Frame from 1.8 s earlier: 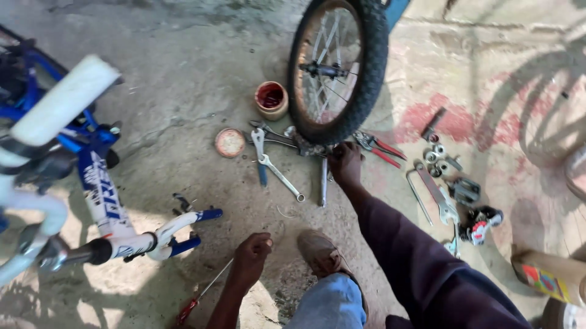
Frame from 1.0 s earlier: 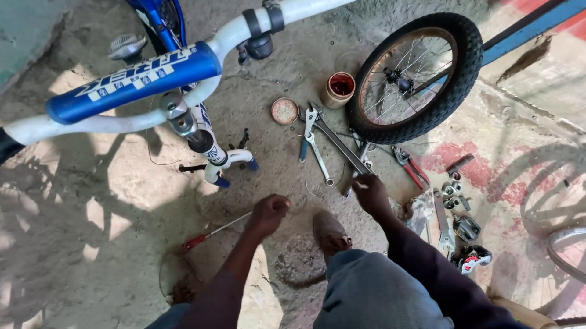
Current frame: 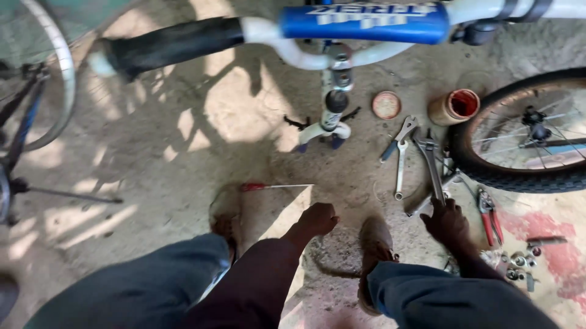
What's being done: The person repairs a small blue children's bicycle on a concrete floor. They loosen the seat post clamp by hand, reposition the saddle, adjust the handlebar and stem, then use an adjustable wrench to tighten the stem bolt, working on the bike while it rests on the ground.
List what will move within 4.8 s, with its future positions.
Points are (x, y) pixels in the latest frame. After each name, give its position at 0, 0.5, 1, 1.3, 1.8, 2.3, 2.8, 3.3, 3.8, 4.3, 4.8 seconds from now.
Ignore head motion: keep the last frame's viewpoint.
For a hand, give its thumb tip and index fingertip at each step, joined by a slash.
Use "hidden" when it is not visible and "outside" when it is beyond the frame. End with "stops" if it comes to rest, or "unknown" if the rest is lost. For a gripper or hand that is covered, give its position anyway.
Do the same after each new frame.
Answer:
red-handled screwdriver: (270, 186) (270, 186) (270, 186) (272, 216) (372, 190) outside (578, 305) (583, 297) outside outside (480, 92)
L-shaped hex key: (500, 314) (500, 314) (500, 314) (500, 314) (500, 314) (500, 314) (500, 314) (500, 314) (500, 314) (465, 296) (519, 189)
dirty crumpled rag: (486, 291) (486, 291) (486, 291) (486, 291) (486, 291) (486, 291) (486, 291) (497, 289) outside stops
left hand: (335, 218)/(329, 219) (272, 159)/(265, 153) (258, 203)/(255, 200) (260, 217)/(261, 208) (364, 195)/(364, 192) outside outside outside outside outside (533, 141)/(512, 154)
right hand: (420, 216)/(431, 201) (335, 204)/(325, 179) (310, 222)/(302, 192) (345, 188)/(343, 159) (415, 201)/(404, 162) (583, 286)/(553, 280) (477, 306)/(476, 304) (473, 292)/(485, 293) (470, 317)/(477, 318) (435, 286)/(427, 285) (526, 209)/(498, 217)

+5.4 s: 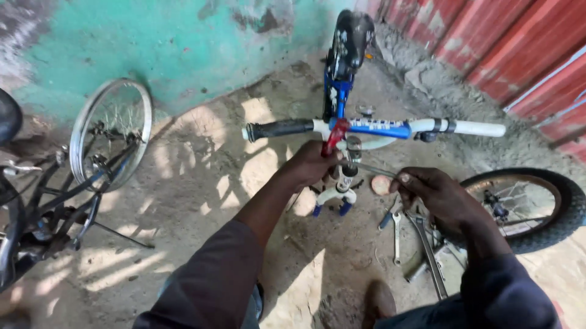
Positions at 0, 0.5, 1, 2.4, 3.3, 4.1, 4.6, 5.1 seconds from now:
red-handled screwdriver: (331, 146) (351, 136) (334, 141) (347, 153) (360, 158) (351, 158) (356, 160) (357, 156)
L-shaped hex key: (375, 170) (368, 147) (361, 146) (359, 155) (378, 148) (365, 154) (377, 147) (366, 161)
left hand: (335, 153)/(337, 156) (336, 143)/(343, 123) (344, 142)/(349, 116) (343, 152)/(340, 153) (344, 158)/(337, 155) (343, 155)/(337, 154) (345, 157)/(342, 153) (344, 155)/(346, 152)
right hand: (398, 173)/(399, 194) (380, 167)/(369, 146) (377, 166)/(362, 145) (362, 168)/(356, 149) (374, 162)/(374, 153) (372, 162)/(367, 154) (376, 160)/(372, 149) (374, 172)/(370, 168)

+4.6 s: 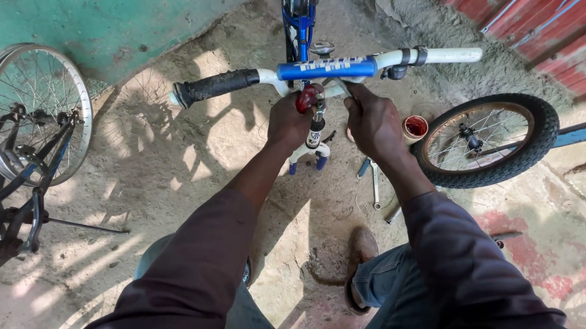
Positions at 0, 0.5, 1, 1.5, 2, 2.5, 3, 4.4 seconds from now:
red-handled screwdriver: (304, 104) (302, 102) (313, 101) (303, 108) (302, 117) (337, 144) (324, 171) (324, 171)
L-shaped hex key: (344, 89) (335, 107) (338, 108) (332, 98) (343, 100) hidden hidden (361, 201)
left hand: (313, 105)/(310, 101) (312, 103)/(314, 100) (323, 104)/(316, 101) (312, 107)/(305, 102) (310, 104)/(310, 113) (297, 144)/(280, 146) (288, 129)/(272, 126) (281, 120)/(276, 101)
right hand: (345, 104)/(341, 92) (346, 119)/(342, 115) (348, 114)/(346, 112) (344, 105)/(334, 99) (344, 114)/(344, 111) (346, 155)/(348, 155) (356, 168)/(358, 159) (366, 78)/(371, 74)

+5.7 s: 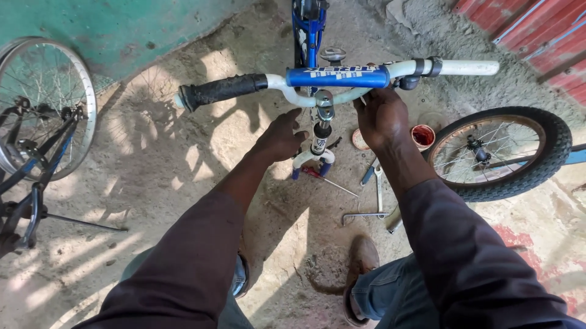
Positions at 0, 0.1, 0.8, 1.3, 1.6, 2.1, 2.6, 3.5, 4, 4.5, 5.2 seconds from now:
folding multi-tool: hidden hidden hidden hidden hidden hidden hidden (340, 219) (345, 225) (324, 189) (338, 131)
thin brake cable: hidden hidden (288, 115) (277, 113) (276, 109) (276, 100) (269, 92) (279, 101) hidden hidden hidden
left hand: (306, 132)/(298, 113) (306, 134)/(302, 125) (294, 136)/(297, 145) (297, 128)/(299, 133) (306, 136)/(306, 140) (313, 136)/(312, 140) (299, 124)/(298, 134) (305, 124)/(312, 124) (266, 152)/(258, 152) (292, 142)/(285, 147) (328, 113)/(327, 115)
right hand: (373, 90)/(371, 75) (373, 90)/(371, 75) (309, 182)/(304, 178) (321, 156)/(310, 161) (322, 155)/(311, 158) (320, 148)/(313, 159) (324, 144)/(317, 150) (313, 141)/(311, 143) (353, 232)/(348, 215) (322, 198)/(325, 178) (338, 148)/(332, 121)

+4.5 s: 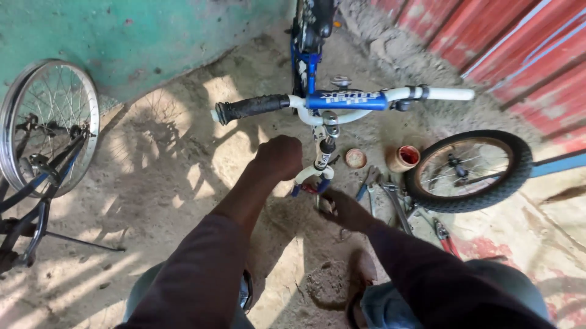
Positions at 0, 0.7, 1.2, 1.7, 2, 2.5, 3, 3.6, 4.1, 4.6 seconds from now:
folding multi-tool: (325, 205) (351, 149) (351, 142) (365, 139) (346, 167) (346, 169) (350, 166) (355, 157) (346, 134) (346, 132)
left hand: (297, 160)/(290, 164) (335, 134)/(332, 136) (343, 144)/(335, 122) (336, 137)/(339, 129) (330, 165)/(331, 158) (332, 177)/(332, 169) (338, 168)/(338, 164) (329, 145)/(331, 142) (322, 140)/(316, 136) (319, 120)/(305, 121)
right hand: (321, 214)/(324, 195) (345, 165)/(338, 141) (360, 145)/(346, 141) (359, 137)/(356, 114) (340, 164)/(336, 145) (342, 163)/(337, 155) (338, 159)/(336, 159) (343, 151)/(342, 138) (343, 125)/(341, 121) (340, 127)/(343, 125)

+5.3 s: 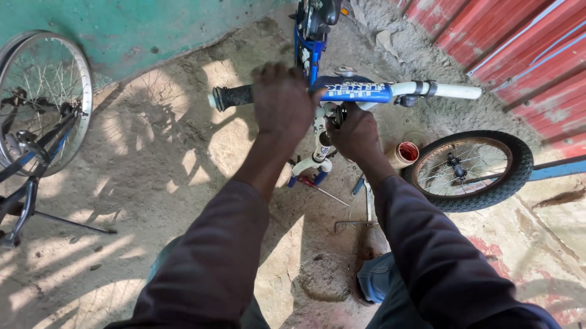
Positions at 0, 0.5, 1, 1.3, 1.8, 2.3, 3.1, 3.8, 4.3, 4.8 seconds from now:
folding multi-tool: (339, 116) (352, 121) (362, 119) (356, 115) (353, 113) (350, 109) (359, 114) (349, 112) (340, 117) (351, 110)
left hand: (322, 89)/(293, 81) (328, 103)/(293, 103) (325, 100)/(292, 104) (321, 93)/(290, 97) (318, 96)/(287, 96) (314, 95)/(285, 96) (312, 98)/(287, 101) (315, 101)/(290, 109) (311, 103)/(292, 112) (321, 99)/(316, 90)
right hand: (331, 125)/(340, 114) (353, 135)/(344, 117) (352, 127)/(363, 122) (360, 111)/(349, 115) (369, 110)/(358, 112) (362, 96)/(359, 98) (371, 103)/(369, 104) (337, 120)/(358, 107) (337, 125)/(333, 109) (346, 119)/(341, 106)

